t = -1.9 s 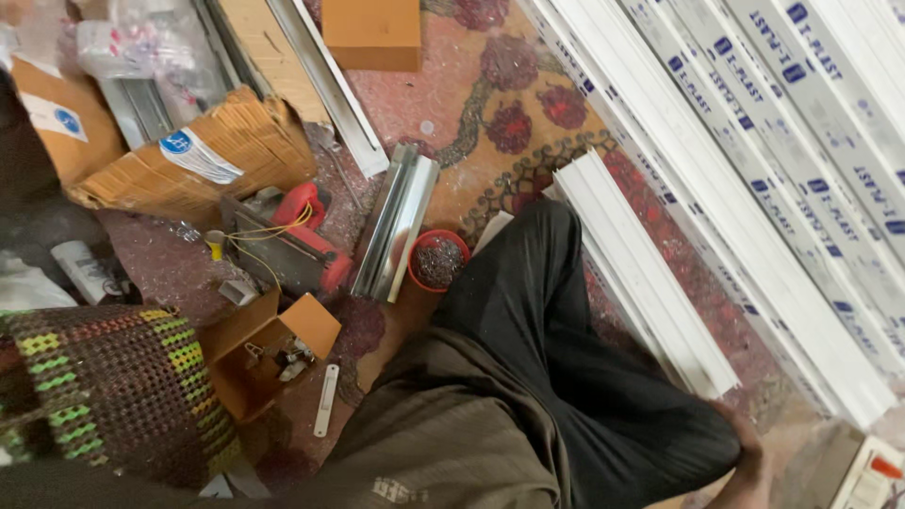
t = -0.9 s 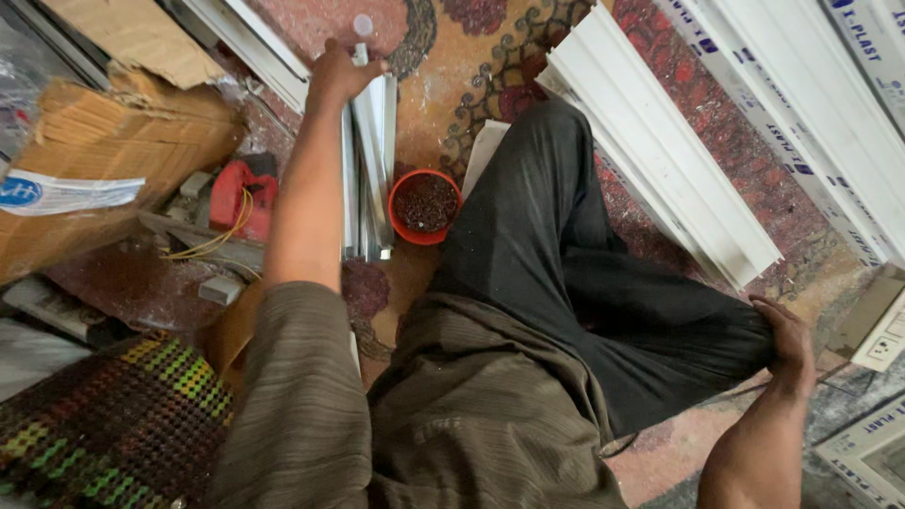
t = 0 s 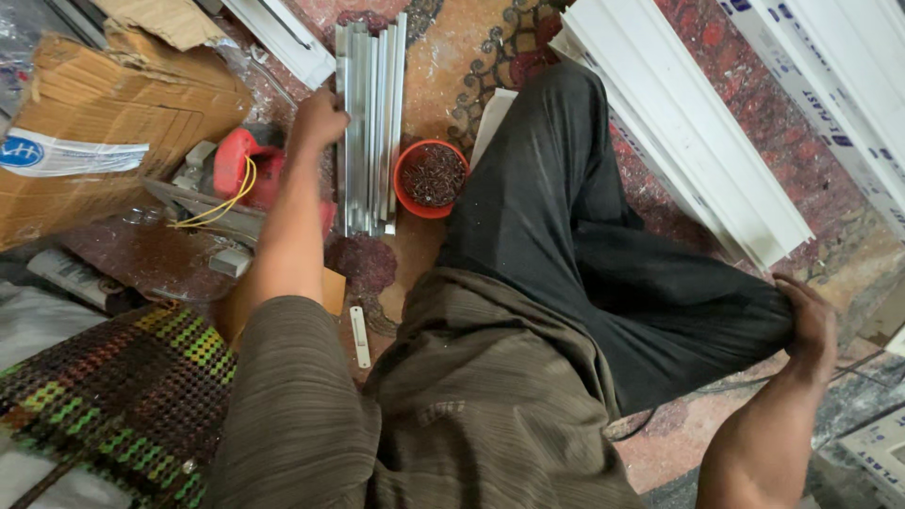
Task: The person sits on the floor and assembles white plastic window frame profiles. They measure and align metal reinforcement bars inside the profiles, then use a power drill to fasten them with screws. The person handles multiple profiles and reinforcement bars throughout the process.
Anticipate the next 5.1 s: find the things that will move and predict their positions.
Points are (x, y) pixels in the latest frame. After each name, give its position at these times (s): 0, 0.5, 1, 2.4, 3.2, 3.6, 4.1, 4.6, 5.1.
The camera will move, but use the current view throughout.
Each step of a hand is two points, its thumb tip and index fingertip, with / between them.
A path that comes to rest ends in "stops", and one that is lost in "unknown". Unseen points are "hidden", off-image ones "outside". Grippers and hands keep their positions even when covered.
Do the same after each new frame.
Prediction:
metal reinforcement bar: hidden (323, 121) (334, 121) (312, 90) (603, 158) (754, 100) (665, 117) (630, 88) outside
metal reinforcement bar: (353, 130) (343, 130) (332, 130) (312, 104) (555, 156) outside (545, 40) (529, 48) outside
left hand: (345, 113)/(331, 95) (316, 82)/(321, 82) (326, 101)/(324, 103) (311, 67)/(314, 57) (592, 130)/(583, 148) outside (584, 32)/(572, 23) (570, 30)/(563, 25) outside
right hand: (782, 278)/(775, 267) (784, 278)/(775, 267) (784, 278)/(775, 266) (767, 274)/(781, 261) (651, 141)/(645, 129) (769, 70)/(778, 58) (625, 91)/(637, 70) (653, 132)/(665, 117) (569, 37)/(583, 2)

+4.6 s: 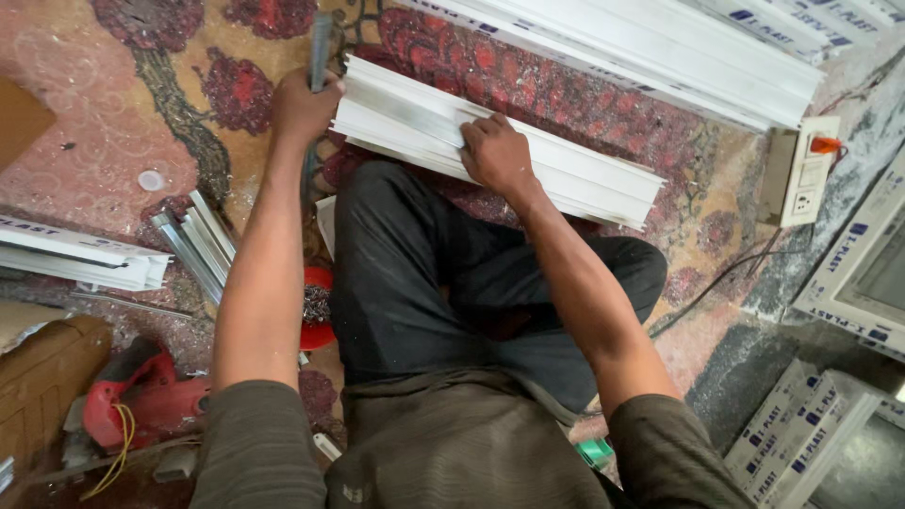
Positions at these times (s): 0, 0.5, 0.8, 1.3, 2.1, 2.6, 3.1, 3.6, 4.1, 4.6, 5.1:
metal reinforcement bar: (421, 120) (200, 44) (238, 50) (236, 50) (243, 56) (257, 51) (249, 47) (254, 40) (252, 39) (273, 50) (321, 51)
metal reinforcement bar: (312, 120) (146, 107) (147, 84) (159, 99) (176, 100) (208, 91) (203, 87) (205, 78) (207, 80) (221, 82) (226, 84)
short white plastic profile: (498, 144) (498, 144) (504, 139) (498, 137) (491, 132) (489, 132) (489, 132) (491, 133) (489, 131) (491, 140) (490, 125)
left hand: (340, 87)/(331, 83) (106, 20)/(105, 22) (115, 14)/(103, 11) (115, 21)/(119, 25) (136, 20)/(144, 26) (153, 3)/(179, 15) (152, 2)/(171, 12) outside (173, 12)/(157, 6) outside (214, 20)/(219, 23)
right hand: (465, 149)/(467, 131) (336, 105)/(326, 71) (423, 145)/(442, 102) (437, 156)/(461, 113) stops

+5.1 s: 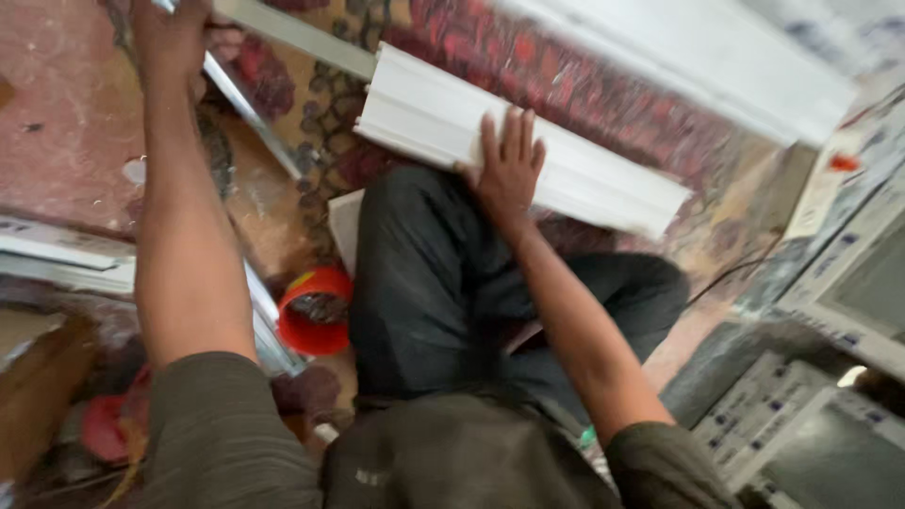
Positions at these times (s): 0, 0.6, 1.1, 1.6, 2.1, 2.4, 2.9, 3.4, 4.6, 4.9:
metal reinforcement bar: (226, 88) (342, 114) (337, 111) (341, 111) (339, 113) (342, 110) (343, 117) (344, 105) stops
short white plastic profile: (520, 147) (527, 161) (534, 163) (536, 164) (534, 165) (535, 165) (530, 170) (530, 168) (524, 176) (522, 179)
left hand: (212, 15)/(218, 18) (374, 81)/(359, 90) (371, 94)/(367, 82) (377, 88)/(369, 80) (377, 90)/(369, 89) (380, 89)/(374, 87) (383, 91)/(372, 93) (389, 92)/(375, 89) (393, 89)/(381, 78) (398, 86)/(384, 81)

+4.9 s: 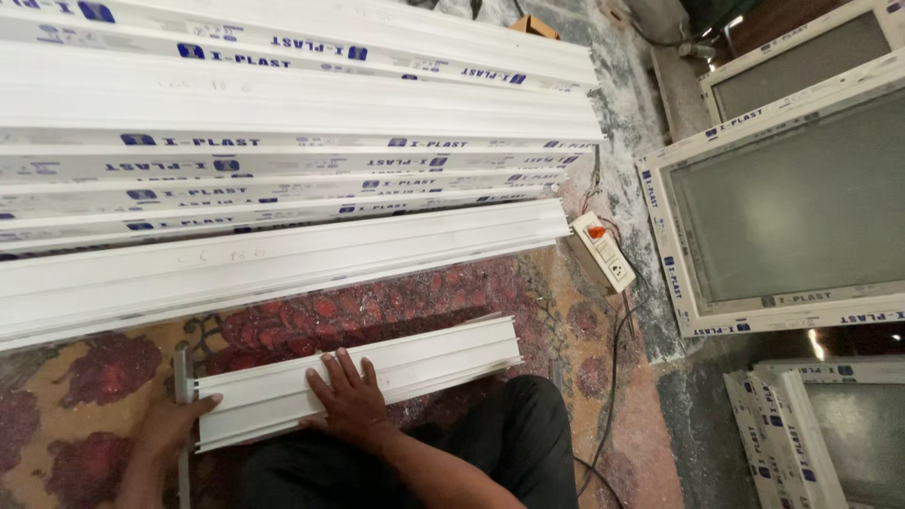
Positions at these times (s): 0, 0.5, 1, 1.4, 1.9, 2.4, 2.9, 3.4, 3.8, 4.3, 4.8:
metal reinforcement bar: (184, 431) (133, 404) (454, 369) (586, 355) (561, 340) (552, 336) (549, 341) (550, 339) (554, 343) (579, 359) (584, 375)
short white plastic profile: (361, 382) (367, 384) (419, 380) (380, 366) (388, 367) (390, 364) (395, 361) (396, 361) (398, 360) (398, 357) (437, 353)
left hand: (222, 391)/(213, 393) (163, 408)/(134, 424) (459, 389)/(451, 347) (418, 388)/(406, 332) (426, 388)/(407, 338) (426, 386)/(406, 338) (426, 385)/(405, 339) (426, 384)/(406, 339) (426, 384)/(407, 338) (424, 385)/(404, 337) (524, 372)/(520, 343)
right hand: (303, 419)/(313, 368) (301, 432)/(309, 375) (473, 373)/(470, 347) (581, 354)/(575, 355) (557, 337)/(549, 337) (547, 336)/(541, 333) (546, 339)/(539, 344) (547, 341)/(542, 345) (551, 344)/(544, 345) (578, 368)/(581, 351) (582, 386)/(579, 366)

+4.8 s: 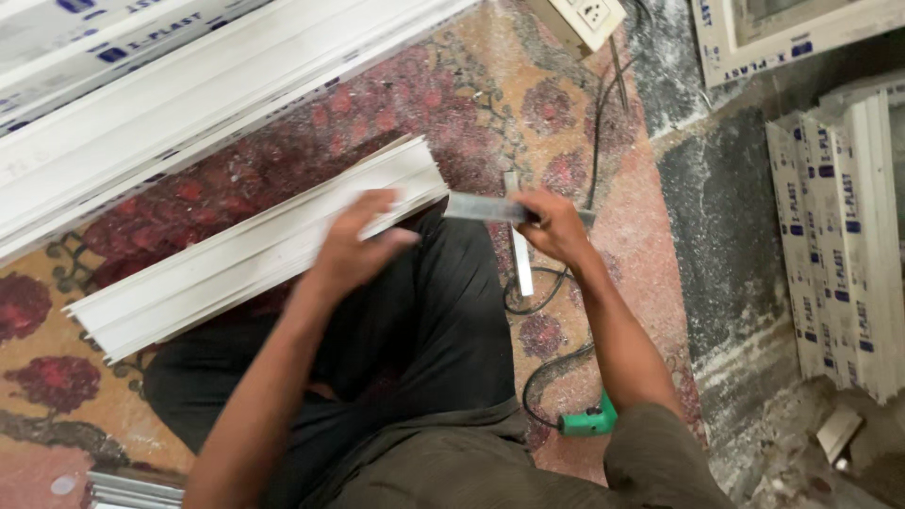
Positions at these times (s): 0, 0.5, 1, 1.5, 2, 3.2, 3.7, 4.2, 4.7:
metal reinforcement bar: (519, 211) (525, 236) (500, 263) (593, 238) (721, 256) (663, 231) (512, 178) (513, 170) (484, 154)
left hand: (399, 241)/(390, 203) (448, 254)/(449, 224) (458, 258)/(470, 235) (401, 208)/(404, 181) (330, 257)/(307, 205) (355, 229)/(328, 176) (369, 231)/(338, 167) stops
right hand: (519, 225)/(509, 201) (522, 250)/(509, 227) (529, 292)/(513, 269) (593, 300)/(591, 299) (694, 283)/(712, 270) (646, 264)/(651, 251) (517, 193)/(533, 181) (520, 172)/(526, 169) (483, 158)/(475, 155)

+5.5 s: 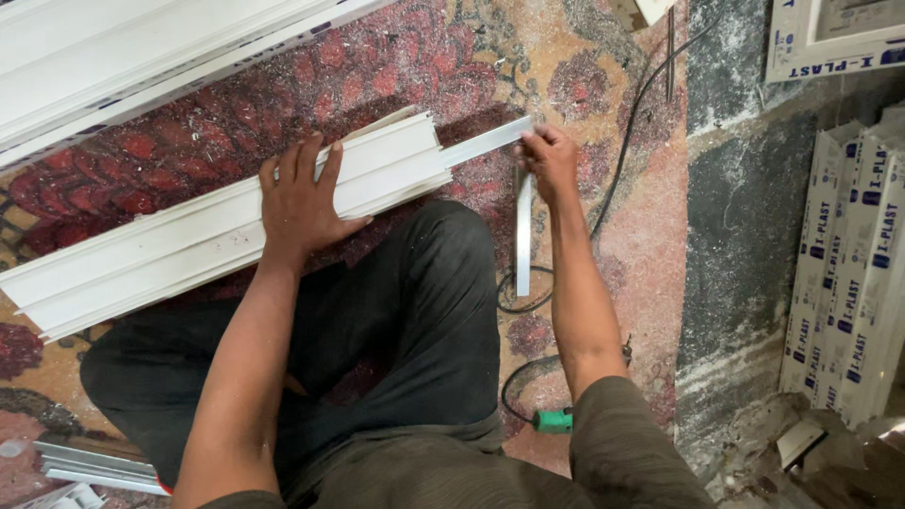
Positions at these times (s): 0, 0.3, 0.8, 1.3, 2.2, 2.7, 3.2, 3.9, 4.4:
short white plastic profile: (229, 226) (234, 223) (238, 224) (239, 220) (230, 230) (231, 233) (231, 238) (190, 232) (200, 230)
right hand: (523, 132)/(520, 130) (518, 136)/(515, 130) (505, 144)/(496, 134) (459, 167)/(453, 154) (448, 184)/(443, 169) (448, 174)/(447, 167) (448, 173)/(447, 167) (438, 171)/(439, 164) (443, 167)/(443, 163)

